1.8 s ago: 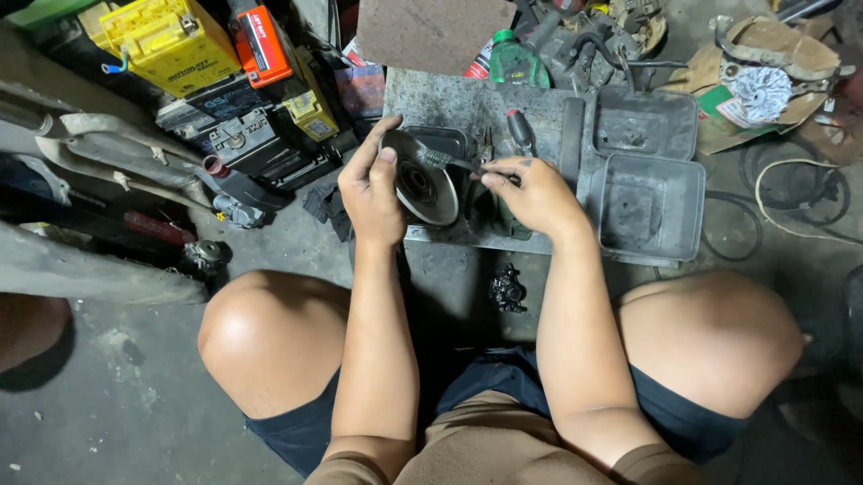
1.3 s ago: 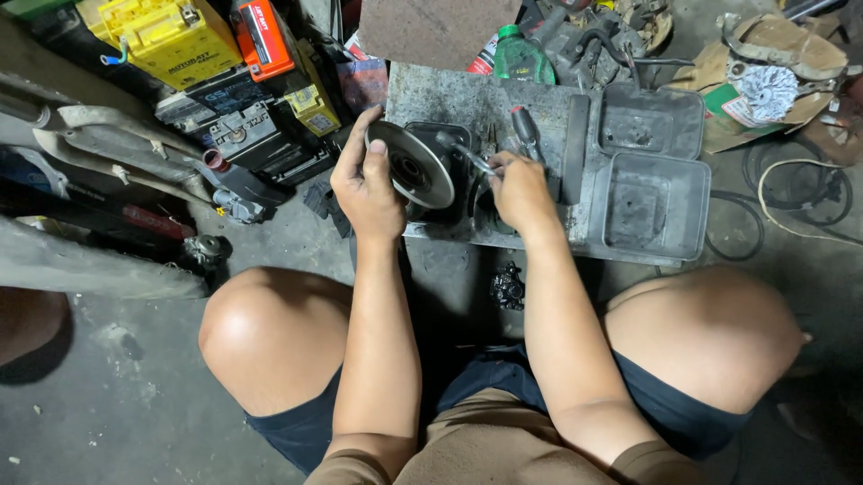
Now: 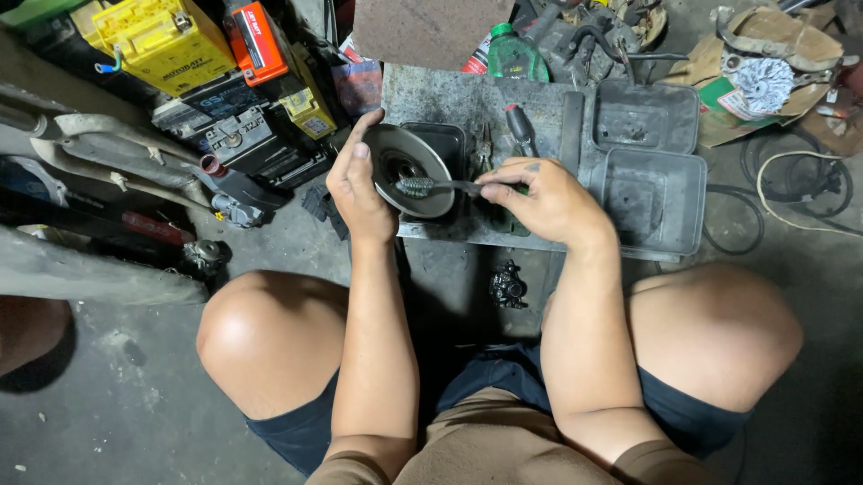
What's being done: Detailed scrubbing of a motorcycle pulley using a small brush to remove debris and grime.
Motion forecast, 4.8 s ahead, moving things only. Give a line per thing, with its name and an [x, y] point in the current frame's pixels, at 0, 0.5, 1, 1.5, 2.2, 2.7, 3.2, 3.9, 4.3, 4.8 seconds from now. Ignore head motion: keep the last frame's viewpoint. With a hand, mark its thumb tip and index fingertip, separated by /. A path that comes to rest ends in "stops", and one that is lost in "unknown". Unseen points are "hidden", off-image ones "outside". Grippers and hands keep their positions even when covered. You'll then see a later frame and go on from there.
round metal pulley with shaft: [410, 172] [418, 178] [407, 170] [404, 168] [417, 177] [426, 184] [405, 177] [394, 168] [408, 173] [418, 177]
small toothbrush-style scrub brush: [461, 186] [460, 156] [475, 171] [471, 176] [454, 172] [454, 174] [464, 170] [464, 185] [466, 177] [466, 160]
left hand: [366, 152]/[382, 115] [375, 151]/[400, 114] [361, 151]/[376, 110] [360, 149]/[371, 107] [377, 159]/[394, 113] [391, 163]/[408, 120] [374, 167]/[373, 115] [361, 157]/[356, 107] [381, 159]/[374, 110] [392, 159]/[392, 110]
right hand: [487, 191]/[478, 189] [477, 167]/[474, 160] [507, 185]/[501, 181] [497, 190]/[492, 187] [474, 177]/[468, 177] [470, 179]/[464, 178] [478, 184]/[476, 184] [479, 191]/[480, 196] [484, 189]/[485, 189] [478, 175]/[468, 160]

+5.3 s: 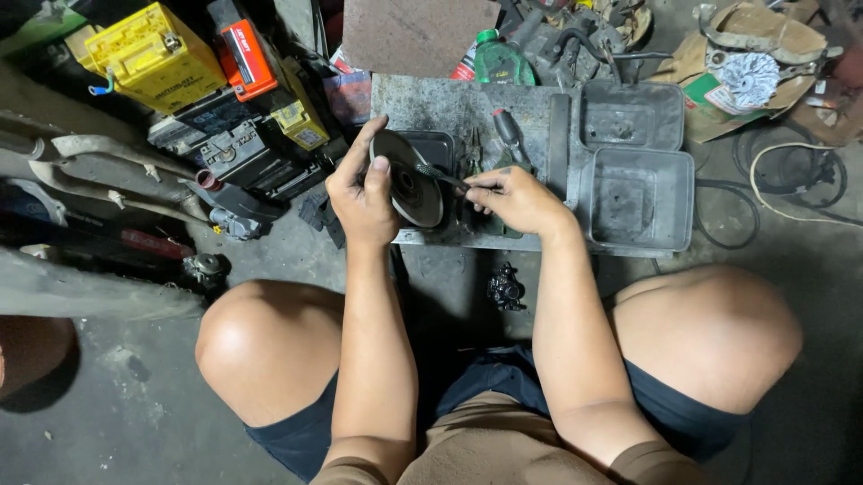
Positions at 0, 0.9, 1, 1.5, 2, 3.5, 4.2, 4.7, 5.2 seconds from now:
round metal pulley with shaft: [409, 181] [440, 167] [437, 166] [429, 153] [444, 169] [475, 154] [472, 141] [458, 149] [433, 148]
small toothbrush-style scrub brush: [458, 183] [472, 162] [472, 163] [471, 177] [478, 176] [505, 115] [508, 103] [496, 110] [484, 129]
left hand: [383, 163]/[384, 118] [423, 139]/[425, 100] [420, 139]/[422, 99] [411, 127]/[413, 86] [439, 143]/[434, 100] [466, 147]/[452, 101] [464, 137]/[375, 124] [401, 128]/[430, 137] [369, 134]/[403, 142]
right hand: [475, 195]/[466, 188] [485, 174]/[474, 162] [485, 173]/[474, 164] [488, 185]/[476, 181] [490, 177]/[475, 177] [470, 176]/[488, 103] [471, 160]/[495, 85] [451, 185]/[485, 94] [490, 145]/[477, 145]

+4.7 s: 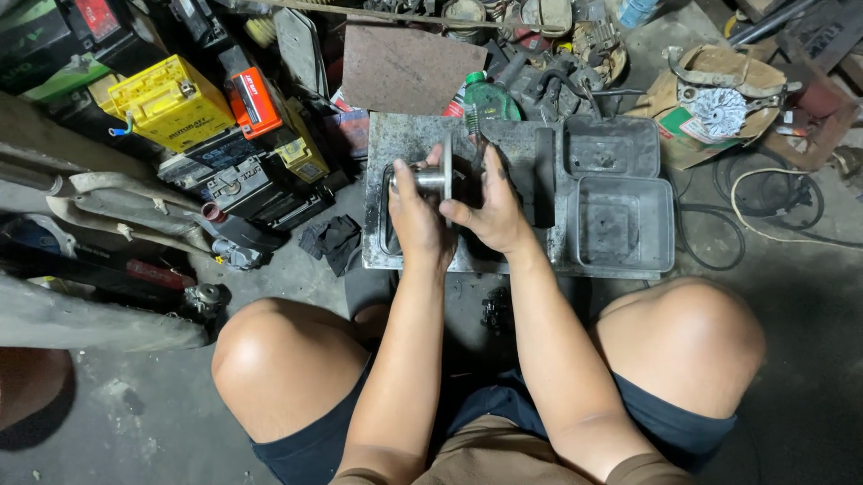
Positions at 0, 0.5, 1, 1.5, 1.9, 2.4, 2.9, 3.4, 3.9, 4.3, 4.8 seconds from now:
round metal pulley with shaft: [445, 176] [423, 177] [424, 181] [397, 181] [390, 183] [398, 184] [391, 183] [376, 183] stops
small toothbrush-style scrub brush: [479, 143] [469, 160] [456, 170] [450, 204] [441, 215] [454, 184] [445, 207] [461, 191] [455, 209] [455, 182] [439, 196]
left hand: [393, 158]/[420, 166] [364, 164]/[396, 171] [366, 165]/[402, 174] [332, 171]/[370, 174] [331, 168]/[366, 176] [342, 173]/[381, 156] [333, 174]/[375, 150] [319, 178]/[362, 152] [322, 178]/[357, 155] [314, 180]/[353, 155] [320, 177]/[360, 155]
right hand: [440, 209]/[469, 129] [475, 174]/[463, 174] [461, 183]/[460, 186] [461, 217]/[462, 213] [449, 225]/[454, 227] [454, 197]/[459, 188] [450, 221]/[456, 223] [475, 209]/[472, 199] [456, 215]/[455, 208] [474, 197]/[465, 188] [454, 205]/[448, 200]

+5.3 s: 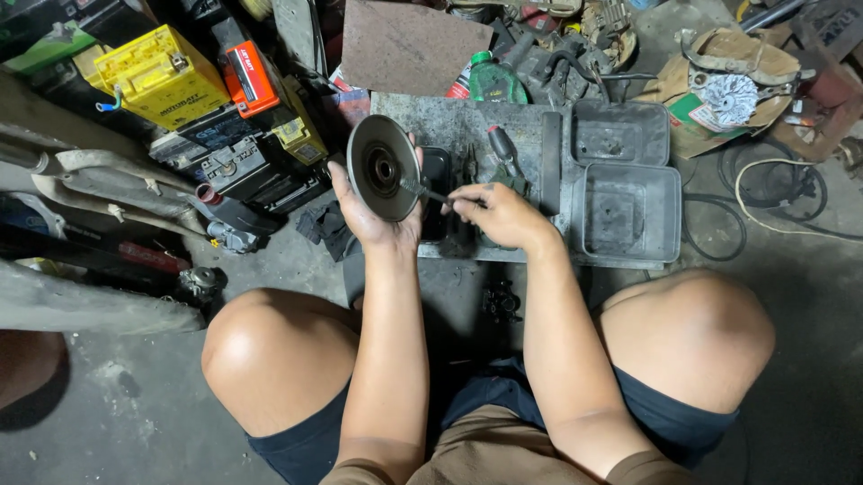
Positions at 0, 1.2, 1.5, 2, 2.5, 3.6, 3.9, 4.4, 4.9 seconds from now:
round metal pulley with shaft: [383, 168] [385, 169] [387, 168] [392, 168] [425, 174] [449, 171] [432, 176] [427, 174] [441, 172]
small toothbrush-style scrub brush: [442, 199] [436, 186] [436, 210] [434, 216] [468, 186] [522, 143] [507, 147] [487, 143] [485, 144]
left hand: [327, 157]/[368, 136] [327, 161]/[368, 139] [326, 157]/[365, 162] [330, 161]/[358, 160] [370, 154]/[386, 160] [442, 171]/[420, 136] [352, 167]/[409, 119] [397, 155]/[405, 120] [475, 177]/[426, 119]
right hand: [456, 203]/[448, 201] [450, 194]/[444, 190] [449, 214]/[452, 233] [439, 219]/[450, 235] [465, 179]/[455, 192] [490, 158]/[490, 163] [478, 162]/[477, 171] [480, 175]/[478, 175] [483, 166]/[486, 193]

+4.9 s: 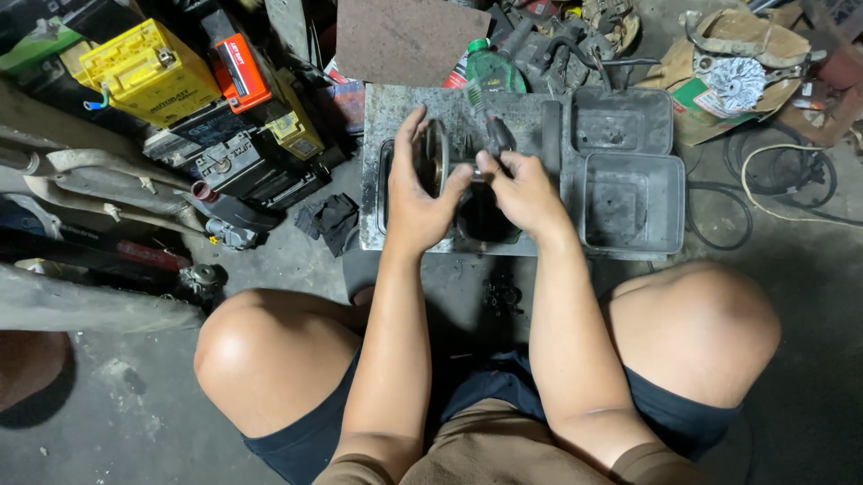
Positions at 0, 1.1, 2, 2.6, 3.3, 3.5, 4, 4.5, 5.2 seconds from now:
round metal pulley with shaft: [440, 164] [456, 148] [439, 181] [431, 182] [412, 174] [407, 171] [414, 170] [397, 161] [394, 162]
small toothbrush-style scrub brush: [485, 135] [512, 109] [458, 174] [488, 171] [470, 170] [473, 177] [463, 158] [471, 189] [465, 156]
left hand: [473, 170]/[422, 111] [473, 200]/[412, 116] [471, 230]/[415, 120] [459, 225]/[409, 119] [452, 211]/[377, 114] [456, 204]/[369, 113] [466, 204]/[380, 114] [457, 195]/[348, 110] [455, 191]/[343, 111]
right hand: [483, 158]/[487, 186] [467, 168]/[470, 172] [481, 182]/[481, 172] [513, 188]/[517, 184] [497, 186]/[495, 183] [503, 191]/[502, 190] [478, 173]/[484, 167] [474, 207]/[475, 183] [481, 166]/[478, 166]

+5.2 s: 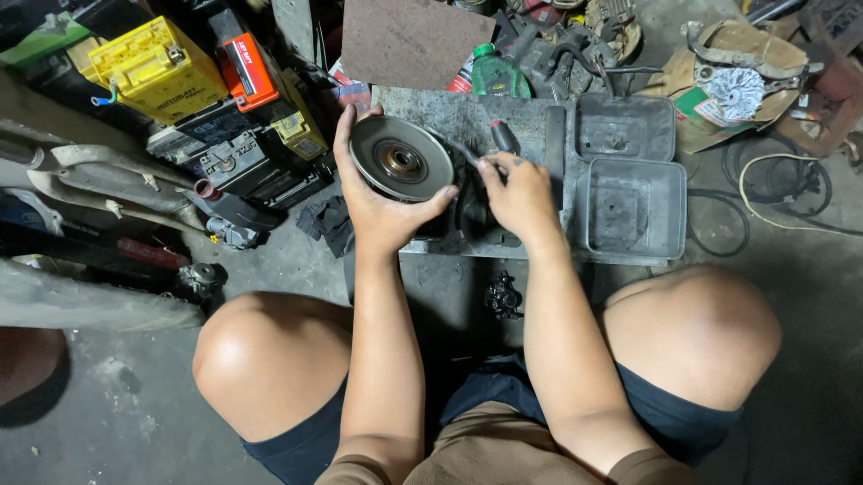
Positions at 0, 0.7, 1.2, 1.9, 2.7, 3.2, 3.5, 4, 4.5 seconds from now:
round metal pulley with shaft: [401, 160] [412, 163] [410, 168] [418, 168] [442, 189] [433, 180] [424, 178] stops
small toothbrush-style scrub brush: [469, 156] [476, 167] [475, 169] [475, 182] [480, 187] [472, 182] [468, 183] [466, 189] [465, 181]
left hand: [461, 190]/[350, 109] [465, 196]/[368, 107] [464, 202]/[368, 108] [475, 212]/[381, 105] [480, 232]/[428, 117] [476, 227]/[414, 116] [471, 220]/[397, 118] stops
right hand: [485, 166]/[482, 167] [507, 183]/[503, 179] [498, 181]/[492, 180] [500, 188]/[494, 187] [493, 185]/[485, 185] [483, 187]/[476, 185] [487, 191]/[482, 189] [478, 198]/[476, 192] [482, 191]/[474, 190]

